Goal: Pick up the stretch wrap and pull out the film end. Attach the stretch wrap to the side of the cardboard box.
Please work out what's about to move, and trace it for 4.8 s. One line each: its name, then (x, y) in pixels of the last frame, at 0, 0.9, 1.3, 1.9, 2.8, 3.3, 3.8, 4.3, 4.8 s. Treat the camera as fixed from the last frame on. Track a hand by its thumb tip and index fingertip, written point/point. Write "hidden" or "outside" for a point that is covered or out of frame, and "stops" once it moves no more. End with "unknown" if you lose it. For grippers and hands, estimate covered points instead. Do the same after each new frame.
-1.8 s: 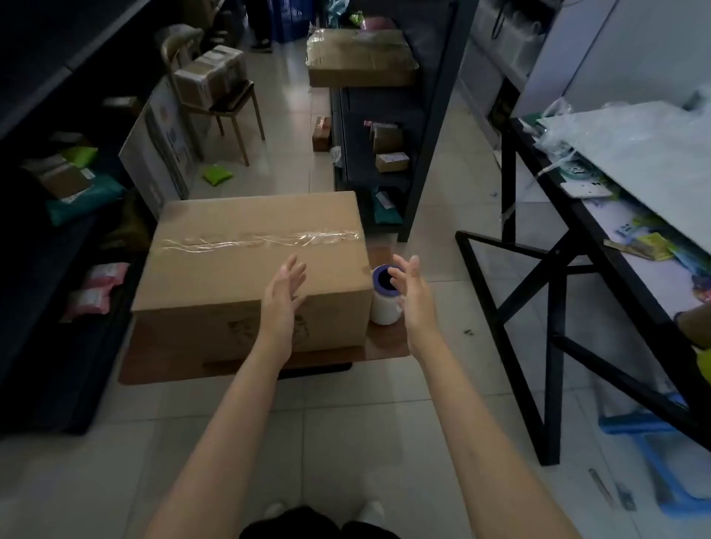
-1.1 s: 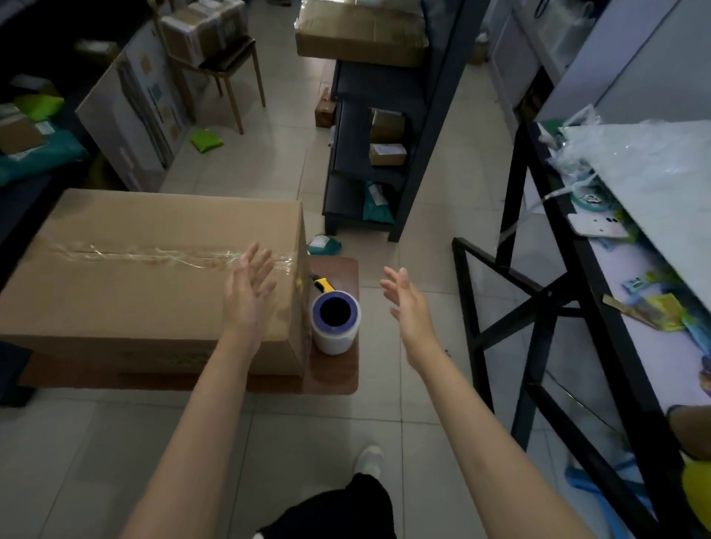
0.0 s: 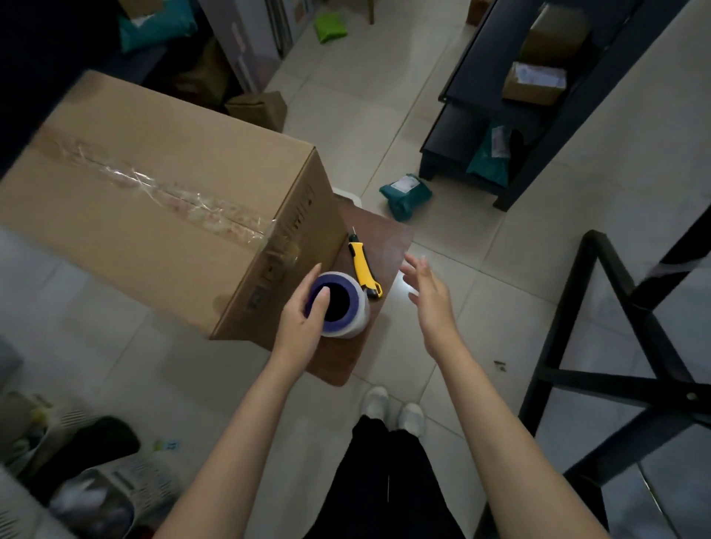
stretch wrap roll with blue core: (339, 304) (336, 310) (333, 318) (331, 334) (318, 347) (312, 347) (319, 353) (303, 368) (292, 373)
left hand: (327, 290)/(322, 266) (352, 329)/(352, 274) (348, 346)/(333, 294) (353, 334)/(311, 306) (340, 365)/(288, 314) (334, 358)/(275, 314) (313, 382)/(306, 304) (324, 382)/(264, 346) (312, 386)/(252, 362)
right hand: (422, 257)/(402, 253) (365, 293)/(362, 295) (369, 304)/(367, 302) (378, 301)/(378, 300) (361, 273)/(356, 271) (346, 259)/(344, 260) (352, 257)/(350, 256) (336, 241)/(334, 241) (332, 258)/(343, 244)

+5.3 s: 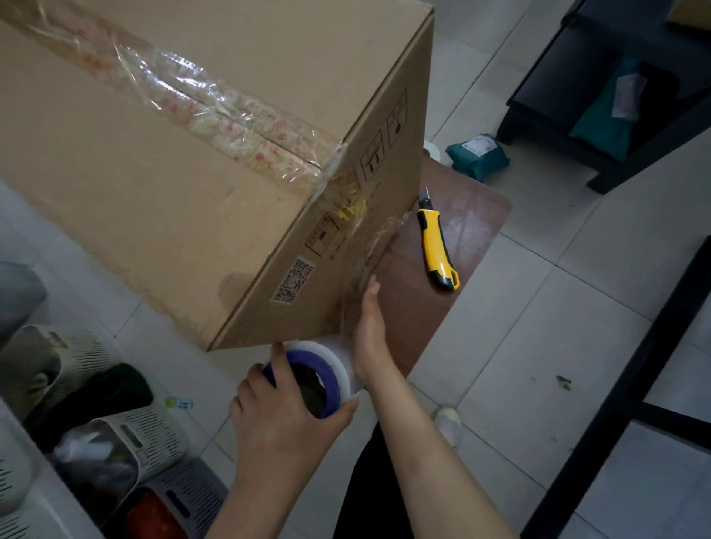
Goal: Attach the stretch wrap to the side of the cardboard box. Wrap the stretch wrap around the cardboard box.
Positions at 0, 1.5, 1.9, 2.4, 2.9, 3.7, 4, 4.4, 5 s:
stretch wrap roll with blue core: (315, 376) (305, 389) (306, 397) (316, 377) (283, 406) (232, 382) (209, 373) (177, 355) (139, 324)
left hand: (361, 418)/(277, 365) (314, 433)/(312, 407) (302, 443)/(312, 408) (294, 445)/(342, 396) (259, 439)/(294, 376) (228, 364)/(254, 315) (200, 360)/(237, 308) (162, 334)/(206, 303) (109, 295)/(165, 275)
right hand: (369, 284)/(371, 278) (367, 293)/(351, 279) (425, 376)/(396, 383) (378, 407)/(348, 378) (329, 444)/(315, 419) (266, 429)/(262, 402) (249, 410)/(239, 388) (204, 408)/(226, 383) (164, 386)/(186, 362)

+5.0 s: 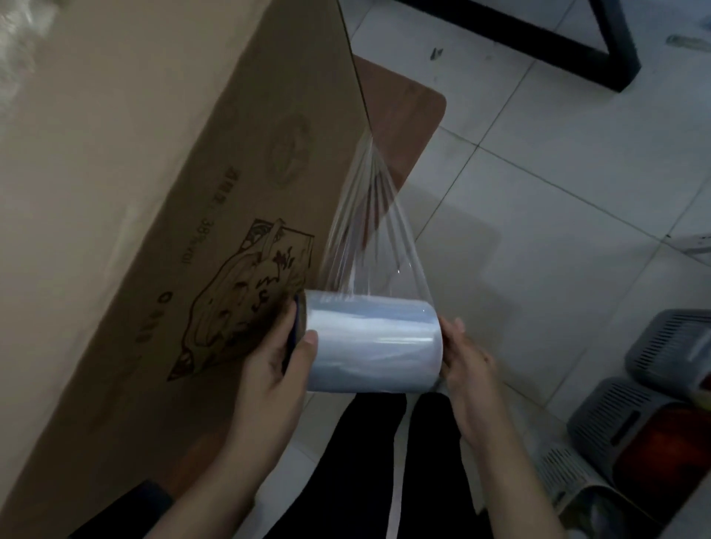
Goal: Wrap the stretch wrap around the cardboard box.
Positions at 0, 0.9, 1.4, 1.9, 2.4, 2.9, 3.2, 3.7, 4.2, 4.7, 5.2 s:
stretch wrap roll with blue core: (368, 342) (348, 446) (274, 530) outside outside (83, 483) (72, 464) (45, 443) outside outside outside
left hand: (316, 331)/(300, 293) (281, 439)/(269, 388) outside/(200, 494) outside outside/(27, 521) (32, 462)/(54, 431) (15, 442)/(32, 435) (7, 407)/outside outside outside outside
right hand: (450, 322)/(423, 314) (424, 454)/(423, 408) (360, 536)/(363, 476) outside outside/(187, 513) (136, 521)/(153, 483) (125, 490)/(145, 465) (100, 476)/(114, 461) (40, 447)/(47, 431) outside outside

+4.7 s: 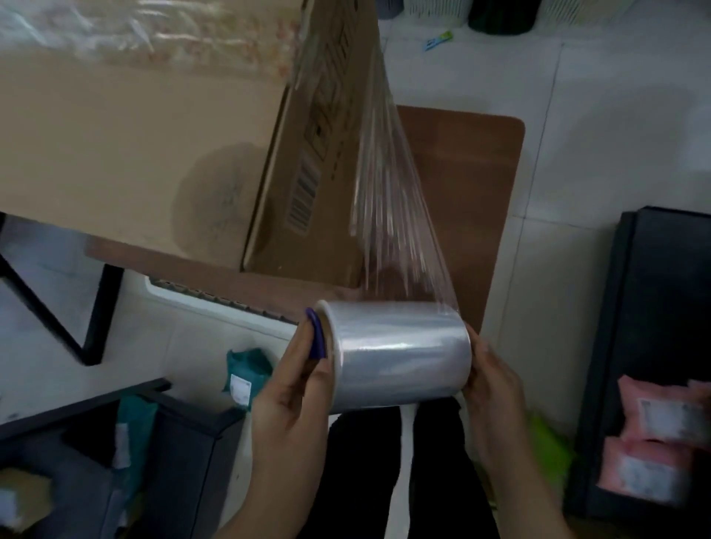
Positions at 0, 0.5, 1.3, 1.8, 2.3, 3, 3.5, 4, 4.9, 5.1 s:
stretch wrap roll with blue core: (394, 355) (265, 387) (195, 348) (128, 352) (71, 327) outside outside outside (20, 78) (34, 53)
left hand: (321, 360)/(320, 319) (190, 374)/(195, 334) (144, 309)/(166, 281) (81, 312)/(119, 290) (36, 280)/(42, 272) outside outside outside/(14, 125) outside/(24, 45) (18, 10)/(41, 23)
right hand: (469, 337)/(448, 323) (331, 401)/(327, 377) (253, 389)/(264, 357) (177, 405)/(200, 376) (119, 375)/(140, 356) (8, 329)/(36, 317) outside/(29, 256) outside/(49, 218) (23, 123)/(52, 135) (32, 97)/(61, 114)

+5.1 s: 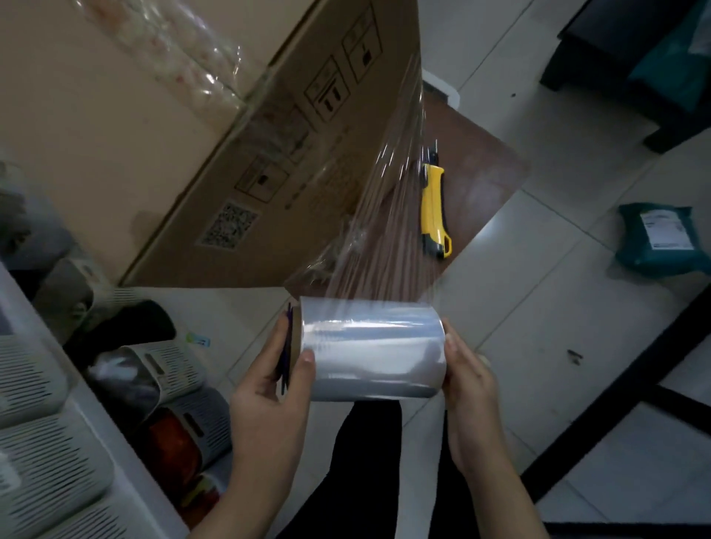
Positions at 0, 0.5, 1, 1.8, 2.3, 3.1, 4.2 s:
stretch wrap roll with blue core: (369, 348) (291, 399) (217, 394) (198, 292) (159, 278) (44, 212) (5, 90)
left hand: (306, 347)/(290, 310) (223, 389)/(216, 357) (153, 363)/(160, 336) (156, 252)/(172, 231) (124, 234)/(133, 226) outside/(22, 154) outside
right hand: (441, 338)/(430, 316) (363, 394)/(364, 367) (280, 413)/(295, 374) (249, 321)/(246, 310) (203, 322)/(219, 299) (74, 270)/(116, 254) (34, 146)/(70, 142)

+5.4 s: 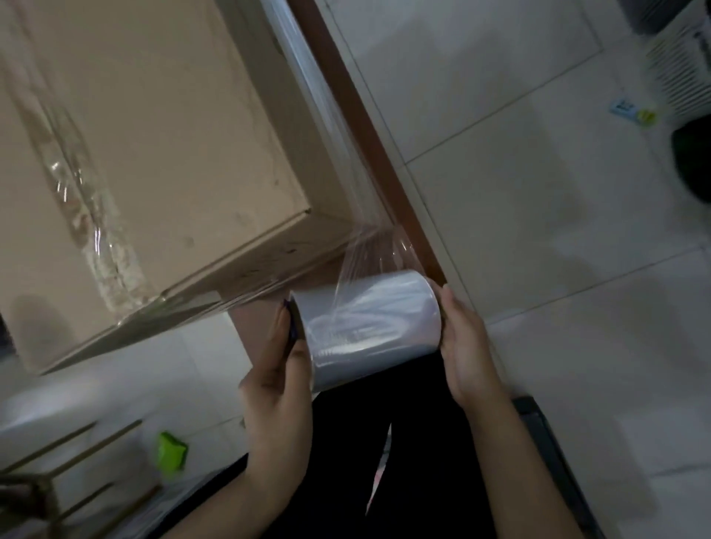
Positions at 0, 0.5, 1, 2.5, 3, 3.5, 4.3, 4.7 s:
stretch wrap roll with blue core: (368, 328) (323, 351) (272, 385) (83, 297) (66, 255) (49, 197) (17, 75) (16, 18)
left hand: (299, 340)/(294, 305) (254, 354)/(260, 314) (191, 391)/(211, 342) (10, 253)/(45, 247) (7, 218)/(37, 215) (6, 150)/(34, 156) outside outside
right hand: (438, 286)/(409, 280) (405, 333)/(384, 316) (353, 373)/(337, 355) (138, 335)/(154, 315) (118, 297)/(130, 276) (89, 249)/(101, 232) (54, 138)/(58, 124) (54, 89)/(78, 84)

